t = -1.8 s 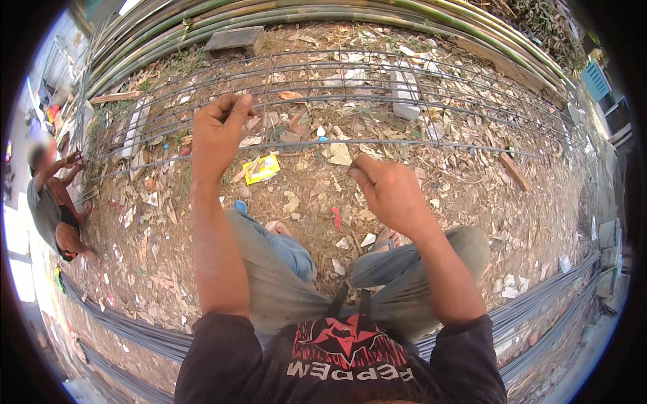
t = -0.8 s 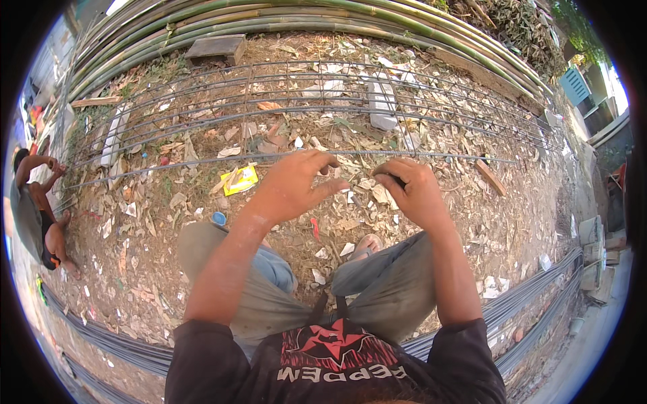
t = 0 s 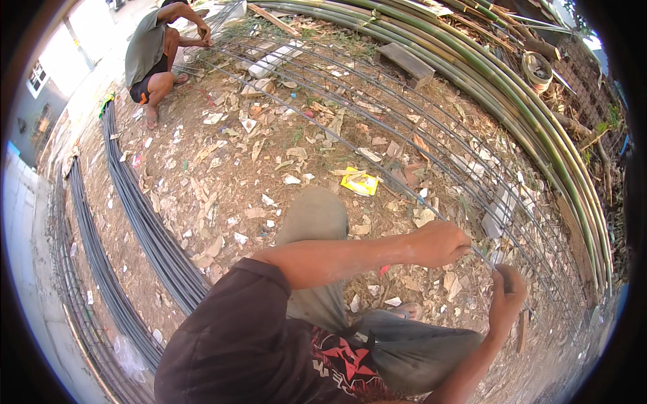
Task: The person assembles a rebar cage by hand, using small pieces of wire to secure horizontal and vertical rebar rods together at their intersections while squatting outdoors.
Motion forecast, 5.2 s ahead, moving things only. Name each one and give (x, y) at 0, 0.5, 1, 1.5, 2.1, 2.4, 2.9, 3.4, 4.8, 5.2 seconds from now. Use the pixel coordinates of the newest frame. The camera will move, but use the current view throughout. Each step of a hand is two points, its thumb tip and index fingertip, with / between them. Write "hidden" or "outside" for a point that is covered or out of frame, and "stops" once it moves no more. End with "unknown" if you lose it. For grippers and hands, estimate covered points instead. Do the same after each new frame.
short thin tie wire: (481, 256) (474, 252) (469, 250) (470, 269) (464, 256) hidden hidden hidden hidden hidden
left hand: (467, 252)/(458, 251) (466, 255)/(454, 257) (464, 254)/(451, 263) (462, 274)/(448, 287) (462, 264)/(451, 273) (467, 188)/(469, 205) (420, 115)/(432, 130) (428, 114)/(441, 136) (350, 78)/(366, 90) (354, 80)/(371, 92)
right hand: (497, 273)/(497, 269) (487, 277)/(486, 275) (488, 276)/(490, 273) (481, 276)/(480, 274) (466, 265)/(475, 245) (382, 271)/(394, 253) (398, 282)/(396, 274) (397, 316)/(388, 309) (384, 341)/(372, 338) (407, 330)/(412, 314)

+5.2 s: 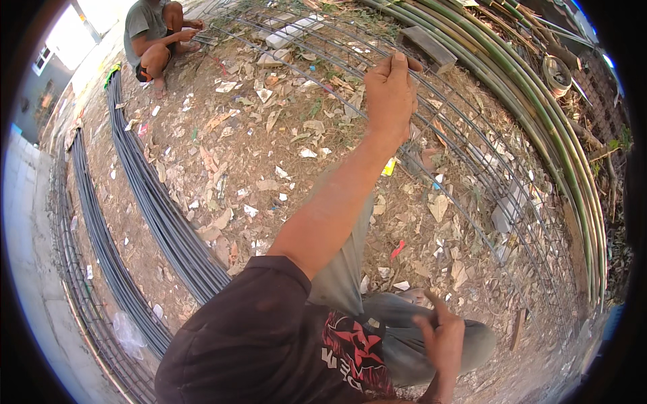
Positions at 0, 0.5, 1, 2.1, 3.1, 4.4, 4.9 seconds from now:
left hand: (402, 57)/(418, 71) (394, 68)/(407, 70) (402, 62)/(414, 66) (479, 135)/(484, 145) (294, 43)/(297, 44) (320, 59)/(330, 57) (302, 60)/(307, 59)
right hand: (424, 318)/(430, 301) (534, 305)/(539, 288) (577, 273)/(574, 260) (450, 242)/(447, 234) (387, 256)/(383, 253) (409, 326)/(412, 313) (457, 322)/(481, 304)

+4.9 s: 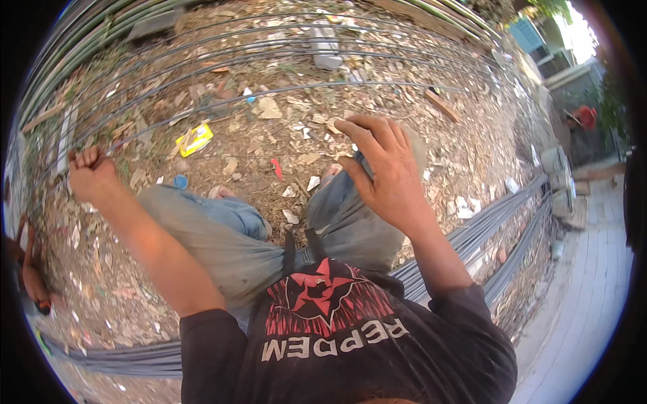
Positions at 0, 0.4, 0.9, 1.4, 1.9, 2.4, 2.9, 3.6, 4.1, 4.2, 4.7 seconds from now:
left hand: (70, 159)/(71, 155) (75, 136)/(78, 128) (114, 89)/(125, 82) (224, 67)/(240, 70) (198, 96)/(212, 91) (263, 75)/(274, 82) (293, 72)/(295, 76) (137, 358)/(151, 360) (148, 348)/(164, 345) (118, 351)/(133, 344) outside/(175, 402)
right hand: (353, 165)/(351, 131) (370, 235)/(409, 208) (373, 231)/(406, 206) (403, 212)/(427, 189) (384, 143)/(403, 122) (375, 129)/(385, 115) (357, 97)/(361, 94) (338, 131)/(337, 130) (167, 3)/(181, 18) (151, 5)/(166, 19) (169, 53)/(189, 61)

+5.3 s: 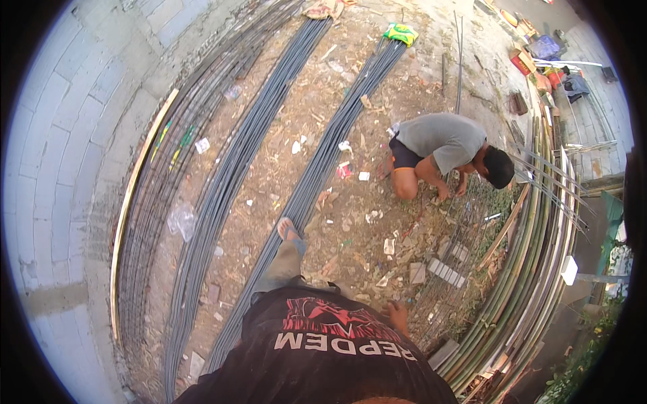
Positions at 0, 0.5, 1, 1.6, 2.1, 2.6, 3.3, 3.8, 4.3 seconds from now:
short thin tie wire: hidden hidden hidden hidden (412, 20) (422, 15) (477, 32) hidden hidden
left hand: (258, 326)/(259, 330) (237, 149)/(241, 155) (278, 130)/(278, 136) (329, 13)/(328, 18) (411, 17)/(410, 20) (422, 14)/(420, 16) (474, 29)/(472, 30) stops
right hand: (387, 305)/(387, 301) (364, 287)/(362, 289) (421, 77)/(419, 79) (406, 139)/(402, 143) (502, 59)/(501, 63) (481, 75)/(478, 80) (501, 70)/(500, 74) (476, 67)/(480, 71) (474, 68)/(476, 71)

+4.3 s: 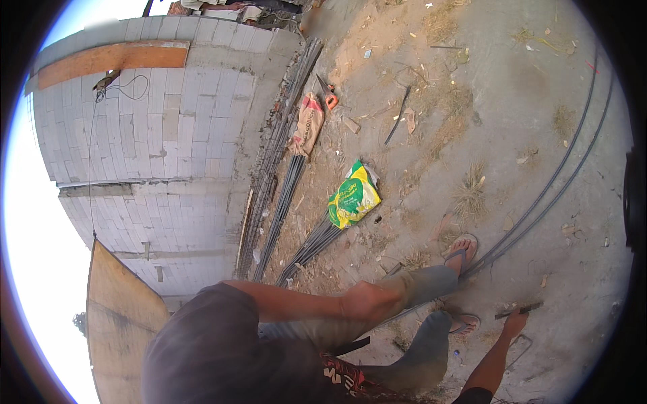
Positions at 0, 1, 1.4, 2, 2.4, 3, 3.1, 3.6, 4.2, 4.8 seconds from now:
metal wire-tying pincers: (519, 310) (383, 337) outside outside (162, 398) (204, 353) (212, 329) (226, 271) (240, 281) (249, 287)
short thin tie wire: hidden hidden hidden hidden hidden hidden hidden hidden (313, 389) (299, 364)
left hand: (390, 307)/(395, 301) (405, 286)/(428, 300) outside/(383, 399) outside outside (213, 353)/(230, 356) (238, 351)/(253, 352) (346, 365)/(360, 361) (308, 388)/(317, 387) (295, 364)/(303, 361)
right hand: (520, 305)/(525, 309) (393, 351)/(416, 315) outside outside/(246, 379) (207, 391)/(222, 388) (208, 351)/(222, 345) (217, 329)/(229, 324) (229, 269)/(236, 268) (267, 277)/(270, 273) (252, 286)/(254, 285)

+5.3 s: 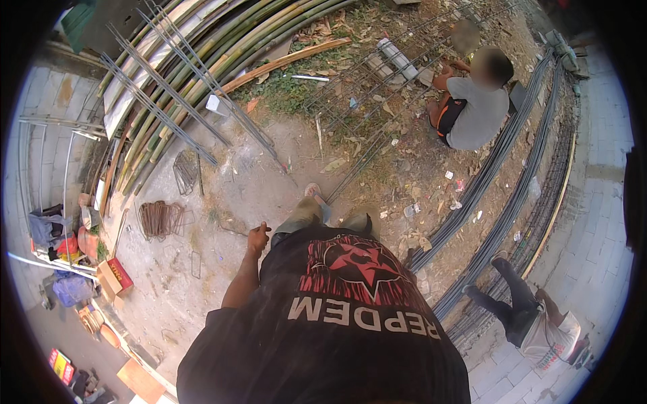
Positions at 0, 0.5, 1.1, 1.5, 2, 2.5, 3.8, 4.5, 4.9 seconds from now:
metal wire-tying pincers: (404, 254) (388, 207) (386, 138) (366, 110) (343, 81) (349, 60) outside (330, 40) hidden
left hand: (262, 220)/(268, 229) (244, 151)/(251, 160) (232, 120)/(231, 132) (212, 29)/(213, 39) (289, 10)/(284, 16) outside outside (399, 25)/(391, 27) (391, 42)/(384, 44)
right hand: (399, 269)/(398, 270) (381, 213)/(381, 214) (381, 135)/(383, 137) (302, 127)/(302, 129) (338, 77)/(339, 80) (352, 59)/(349, 60) outside (331, 36)/(328, 42) (381, 36)/(380, 40)

